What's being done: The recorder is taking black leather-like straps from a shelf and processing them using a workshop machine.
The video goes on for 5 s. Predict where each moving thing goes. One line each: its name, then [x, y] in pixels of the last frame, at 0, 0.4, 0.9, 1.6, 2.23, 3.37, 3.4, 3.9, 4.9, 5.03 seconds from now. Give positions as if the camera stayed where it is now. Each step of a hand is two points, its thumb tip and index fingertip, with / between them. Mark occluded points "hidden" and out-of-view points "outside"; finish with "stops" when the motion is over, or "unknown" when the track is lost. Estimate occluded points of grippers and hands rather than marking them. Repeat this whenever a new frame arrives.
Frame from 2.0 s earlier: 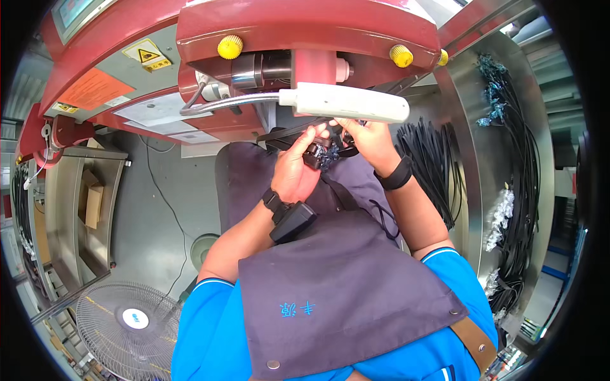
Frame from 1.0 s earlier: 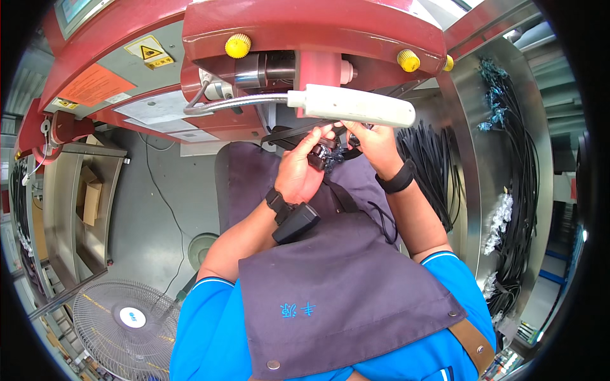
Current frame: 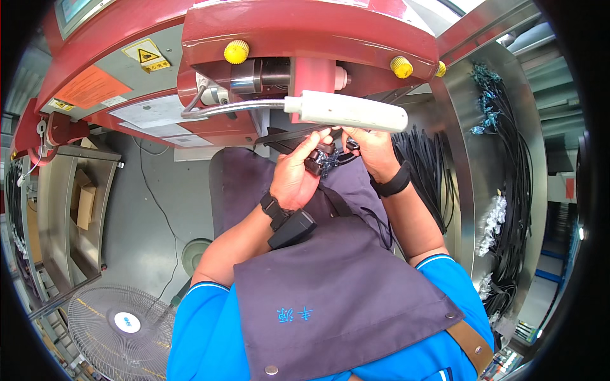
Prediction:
bundle of black straps with blue-wrapped buckles: [315, 160] [310, 159] [315, 162] [309, 159] [310, 167] [305, 183] [302, 186] [308, 186] [306, 189] [306, 190]
small bunch of black straps: [310, 132] [307, 132] [308, 132] [303, 133] [313, 136] [383, 184] [385, 180] [402, 169] [405, 198] [404, 197]
left hand: [313, 136]/[321, 130] [307, 133]/[315, 130] [312, 134]/[322, 131] [304, 134]/[311, 131] [312, 144]/[320, 139] [303, 175]/[304, 175] [306, 175]/[308, 176] [313, 174]/[314, 175] [308, 176]/[310, 177] [308, 178]/[310, 178]
right hand: [344, 124]/[344, 115] [335, 121]/[334, 111] [345, 123]/[342, 113] [334, 123]/[331, 118] [349, 135]/[350, 127] [422, 196]/[421, 195] [426, 200]/[425, 198] [410, 189]/[408, 188] [412, 196]/[410, 196] [411, 198]/[410, 198]

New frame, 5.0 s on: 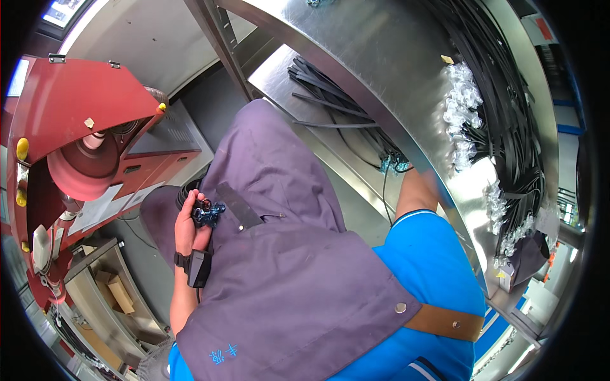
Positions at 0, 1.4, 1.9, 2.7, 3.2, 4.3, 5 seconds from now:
bundle of black straps with blue-wrapped buckles: [198, 206] [194, 201] [191, 198] [194, 193] [193, 194] stops
small bunch of black straps: hidden hidden hidden hidden [437, 4] [428, 63] [384, 66]
right hand: [360, 116]/[359, 117] [334, 126]/[335, 125] [330, 156]/[332, 150] [420, 2]/outside outside/[426, 2] [425, 36]/[433, 37] [357, 102]/[383, 62]

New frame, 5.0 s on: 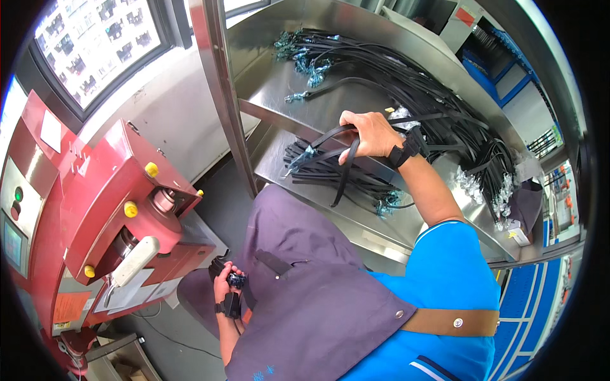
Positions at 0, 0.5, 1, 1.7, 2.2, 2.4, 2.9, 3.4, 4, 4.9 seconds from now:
bundle of black straps with blue-wrapped buckles: [227, 272] [229, 273] [224, 274] [229, 283] [235, 261] [235, 259] [235, 270] [233, 272] [249, 260] [244, 260]
small bunch of black straps: [351, 131] [346, 148] [270, 237] [241, 265] hidden hidden hidden hidden hidden hidden
left hand: [229, 265]/[229, 265] [230, 265]/[231, 265] [229, 269]/[237, 274] [229, 273]/[244, 273] [236, 253]/[244, 252] [235, 251]/[244, 248] [241, 262]/[246, 258] [247, 269]/[251, 273] [270, 266]/[269, 255] [246, 258]/[259, 261]
right hand: [343, 158]/[350, 129] [346, 148]/[347, 140] [254, 283]/[250, 281] [239, 248]/[233, 249] [249, 221]/[236, 206] [240, 230]/[243, 234] [242, 214]/[240, 231] [257, 167]/[245, 181] [241, 242]/[237, 252] [232, 244]/[228, 256]

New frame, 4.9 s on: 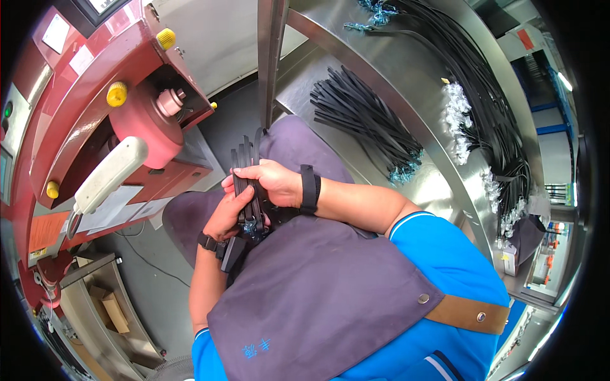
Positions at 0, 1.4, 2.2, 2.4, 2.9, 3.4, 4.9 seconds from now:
bundle of black straps with blue-wrapped buckles: [248, 190] [186, 203] [198, 188] [197, 186] [199, 182] [199, 178] [198, 177]
single black strap with buckle: hidden [195, 183] [196, 156] [193, 155] [191, 153] stops
left hand: [251, 188]/[264, 196] [191, 189]/[191, 181] [194, 168]/[201, 165] [192, 164]/[203, 158] [192, 162]/[199, 151] [194, 158]/[199, 146] [194, 156]/[200, 145]
right hand: [237, 169]/[229, 183] [212, 185]/[221, 176] [207, 146]/[209, 145] [204, 139]/[208, 141] [200, 137]/[195, 135] [205, 133]/[196, 129] [205, 132]/[199, 126]

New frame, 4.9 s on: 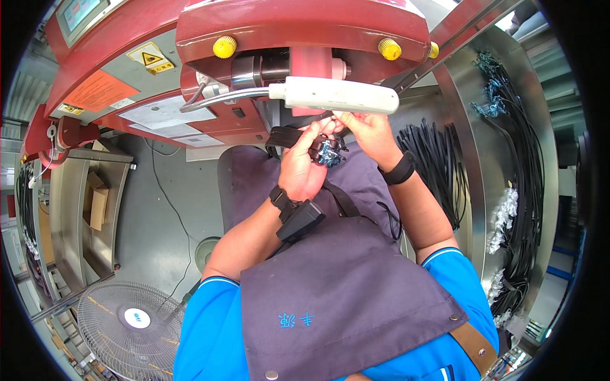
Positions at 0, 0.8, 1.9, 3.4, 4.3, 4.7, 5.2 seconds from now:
bundle of black straps with blue-wrapped buckles: [307, 144] [312, 153] [308, 153] [309, 151] [306, 149] [306, 149] [314, 156]
single black strap with buckle: [316, 118] [316, 133] [308, 125] [308, 122] [305, 123] [305, 123] [317, 126]
left hand: [315, 125]/[325, 119] [315, 131]/[323, 128] [310, 132]/[317, 128] [309, 129]/[317, 126] [306, 128]/[314, 125] [308, 126]/[315, 122] [318, 133]/[322, 131]
right hand: [338, 113]/[334, 104] [349, 135]/[347, 130] [338, 113]/[332, 108] [338, 115]/[332, 107] [336, 112]/[330, 107] [339, 109]/[333, 104] [352, 119]/[347, 111]

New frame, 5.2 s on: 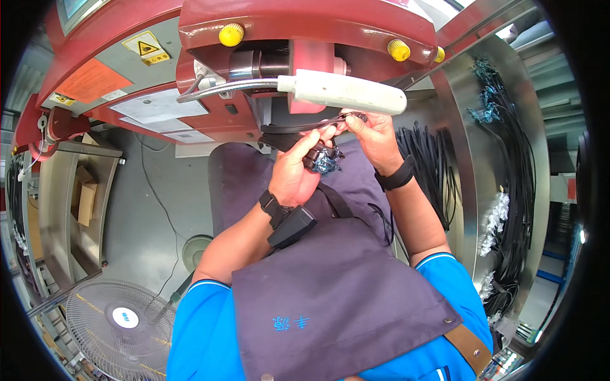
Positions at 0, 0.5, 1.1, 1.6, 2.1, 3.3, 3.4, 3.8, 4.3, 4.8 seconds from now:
bundle of black straps with blue-wrapped buckles: [309, 155] [312, 159] [296, 162] [298, 160] [297, 151] [304, 154] [301, 152] [296, 158] stops
single black strap with buckle: [313, 125] [322, 135] [307, 135] [309, 132] [303, 121] [346, 160] [332, 165] [313, 147] [310, 132] [312, 132]
left hand: [314, 132]/[317, 130] [310, 134]/[320, 135] [300, 140]/[300, 132] [302, 139]/[302, 132] [296, 129]/[303, 127] [305, 135]/[316, 132] [303, 136]/[315, 130] [297, 137]/[302, 133] [307, 136]/[307, 128] [302, 135]/[305, 131]
right hand: [349, 119]/[344, 110] [342, 133]/[339, 127] [340, 138]/[335, 126] [341, 130]/[338, 124] [333, 111]/[328, 108] [339, 141]/[338, 140] [322, 160]/[327, 155] [330, 153]/[331, 149] [336, 129]/[336, 128] [339, 131]/[334, 133]

